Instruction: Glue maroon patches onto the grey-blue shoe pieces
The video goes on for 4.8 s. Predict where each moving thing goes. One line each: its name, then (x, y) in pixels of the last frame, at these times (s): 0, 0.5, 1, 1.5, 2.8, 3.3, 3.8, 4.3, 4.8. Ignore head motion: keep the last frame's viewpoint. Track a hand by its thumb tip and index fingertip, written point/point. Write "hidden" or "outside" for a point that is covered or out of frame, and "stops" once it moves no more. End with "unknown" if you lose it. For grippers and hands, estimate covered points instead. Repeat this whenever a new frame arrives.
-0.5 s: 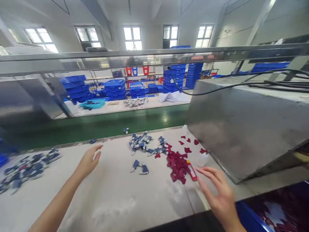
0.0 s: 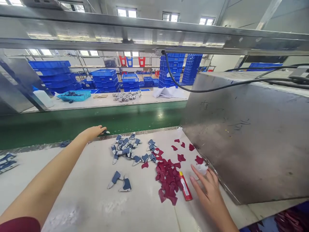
clear plastic glue bottle: (202, 170) (185, 212) (155, 222) (154, 229) outside outside outside outside outside
grey-blue shoe piece: (105, 133) (106, 205) (115, 219) (115, 222) outside hidden hidden hidden hidden
grey-blue shoe piece: (115, 179) (115, 179) (115, 179) (115, 179) (115, 179) (115, 179) (117, 178) (100, 217) (104, 218)
left hand: (104, 130)/(106, 128) (109, 208)/(113, 199) (118, 222)/(120, 213) (117, 224)/(117, 222) outside (113, 163)/(113, 154) (114, 183)/(117, 178) (102, 216)/(109, 220) (92, 217)/(103, 220)
right hand: (193, 179)/(191, 166) (167, 207)/(175, 194) (140, 224)/(145, 210) (140, 228)/(142, 218) outside/(148, 223) outside/(143, 226) outside/(143, 227) outside/(142, 228) outside/(144, 224)

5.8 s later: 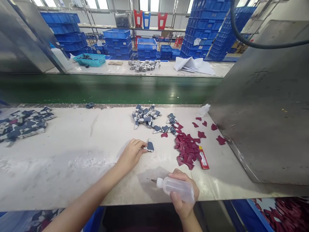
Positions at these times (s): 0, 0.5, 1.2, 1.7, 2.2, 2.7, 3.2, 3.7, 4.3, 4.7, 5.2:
clear plastic glue bottle: (177, 188) (179, 189) (173, 173) (169, 170) (170, 170) (172, 175) (166, 181) (162, 175) (169, 179) (184, 170) (157, 145)
grey-blue shoe piece: (150, 146) (143, 155) (150, 163) (150, 164) (150, 163) (149, 163) (150, 164) (149, 164) (150, 164) (150, 165) (145, 162)
left hand: (146, 150)/(148, 149) (139, 155)/(142, 156) (146, 167)/(147, 164) (146, 168)/(148, 164) (146, 167)/(147, 165) (146, 167)/(147, 165) (146, 168)/(147, 165) (145, 168)/(147, 165) (146, 168)/(147, 164) (146, 167)/(147, 165) (140, 165)/(141, 160)
right hand: (172, 190)/(169, 178) (172, 191)/(169, 179) (166, 170)/(169, 166) (165, 168)/(168, 164) (166, 168)/(168, 163) (168, 171)/(170, 167) (164, 175)/(166, 169) (160, 171)/(161, 166) (166, 172)/(166, 170) (180, 165)/(182, 161) (163, 150)/(171, 139)

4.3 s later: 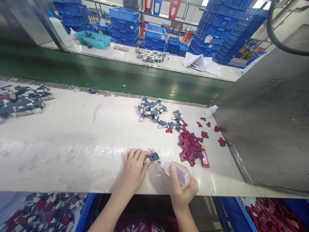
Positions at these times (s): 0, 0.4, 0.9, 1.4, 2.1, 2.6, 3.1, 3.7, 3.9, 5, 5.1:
clear plastic glue bottle: (178, 173) (192, 166) (163, 139) stops
grey-blue shoe piece: (153, 157) (153, 158) (149, 155) (150, 157) (156, 165) (158, 165) (160, 170) (160, 169) (159, 167) (158, 182) (157, 182)
maroon patch: hidden hidden hidden (182, 146) (157, 170) (159, 171) (163, 178) (162, 175) (163, 171) (154, 177) (154, 177)
left hand: (149, 160)/(150, 157) (149, 160)/(151, 157) (145, 157)/(145, 153) (147, 159)/(145, 150) (153, 171)/(152, 160) (156, 169)/(153, 160) (161, 176)/(157, 166) (159, 176)/(156, 166) (157, 174)/(155, 164) (155, 179)/(161, 172) (154, 179)/(160, 171)
right hand: (172, 166)/(171, 164) (186, 161)/(187, 158) (168, 145)/(177, 135) (190, 150)/(184, 146) (162, 169)/(162, 170) (165, 172)/(163, 171) (166, 173)/(163, 167) (166, 170)/(161, 165) (162, 172)/(160, 161) (159, 180)/(155, 178) (156, 182)/(158, 178)

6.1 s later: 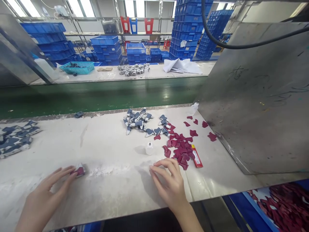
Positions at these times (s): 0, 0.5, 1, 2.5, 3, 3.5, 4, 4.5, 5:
clear plastic glue bottle: (150, 148) (150, 148) (150, 148) (156, 176) (158, 175) (156, 179) (151, 177) (151, 182) (163, 176)
grey-blue shoe piece: hidden (140, 124) (135, 137) (136, 173) stops
left hand: (75, 170)/(75, 170) (138, 126)/(141, 121) (134, 138)/(139, 134) (136, 175)/(135, 173) (136, 176)/(135, 173) (132, 176)/(135, 173) (133, 176)/(134, 173) (132, 177)/(134, 174) (136, 176)/(135, 173)
right hand: (156, 172)/(150, 169) (154, 172)/(155, 168) (157, 166)/(154, 162) (150, 173)/(152, 168) (154, 172)/(155, 168) (151, 177)/(153, 172) (146, 176)/(148, 170) (148, 180)/(147, 176) (157, 172)/(161, 168)

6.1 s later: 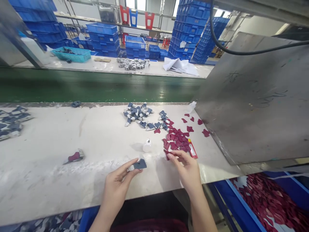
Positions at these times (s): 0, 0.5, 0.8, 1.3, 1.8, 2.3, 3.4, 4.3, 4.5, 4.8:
grey-blue shoe piece: (139, 165) (142, 168) (143, 168) (142, 169) (142, 169) (143, 169) (144, 169) (145, 177) (144, 180) (145, 181)
maroon patch: (168, 155) (143, 171) (144, 171) (143, 170) (144, 169) (145, 171) (144, 172) (144, 175) (143, 177) (143, 177)
left hand: (137, 168)/(137, 160) (138, 173)/(141, 162) (141, 177)/(142, 164) (143, 174)/(143, 166) (144, 175)/(143, 168) (144, 176)/(143, 168) (144, 175)/(146, 166) (142, 170)/(136, 161) (141, 171)/(136, 163) (140, 174)/(136, 170)
right hand: (168, 154)/(168, 155) (146, 172)/(148, 171) (147, 171)/(148, 171) (147, 172)/(147, 172) (148, 173)/(148, 174) (151, 173)/(148, 174) (147, 167)/(145, 166) (144, 182)/(144, 176) (143, 186)/(142, 180) (143, 190)/(144, 177)

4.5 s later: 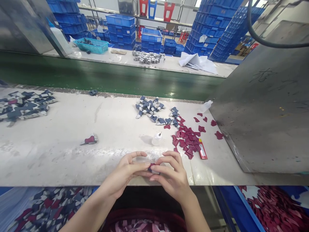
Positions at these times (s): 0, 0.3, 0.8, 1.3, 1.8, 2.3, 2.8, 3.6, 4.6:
clear plastic glue bottle: (157, 139) (157, 139) (157, 139) (157, 139) (157, 139) (157, 139) (157, 139) (157, 139) (176, 164)
grey-blue shoe piece: (153, 169) (154, 171) (157, 172) (154, 170) (149, 162) (143, 163) (95, 138) hidden (95, 140)
maroon patch: (152, 167) (152, 167) (156, 167) (153, 167) (149, 161) (144, 164) hidden hidden (95, 139)
grey-blue shoe piece: hidden hidden hidden hidden hidden hidden hidden (140, 109) (143, 152)
left hand: (150, 161)/(146, 153) (150, 164)/(145, 159) (153, 167)/(149, 158) (152, 167)/(147, 155) (149, 164)/(145, 149) (147, 165)/(142, 151) (101, 130)/(100, 119) (143, 113)/(137, 100) (141, 159)/(140, 142)
right hand: (152, 174)/(151, 168) (151, 178)/(154, 167) (156, 177)/(158, 171) (154, 176)/(155, 172) (154, 168)/(153, 159) (149, 163)/(148, 157) (154, 154)/(152, 147) (149, 154)/(150, 140) (168, 162)/(175, 154)

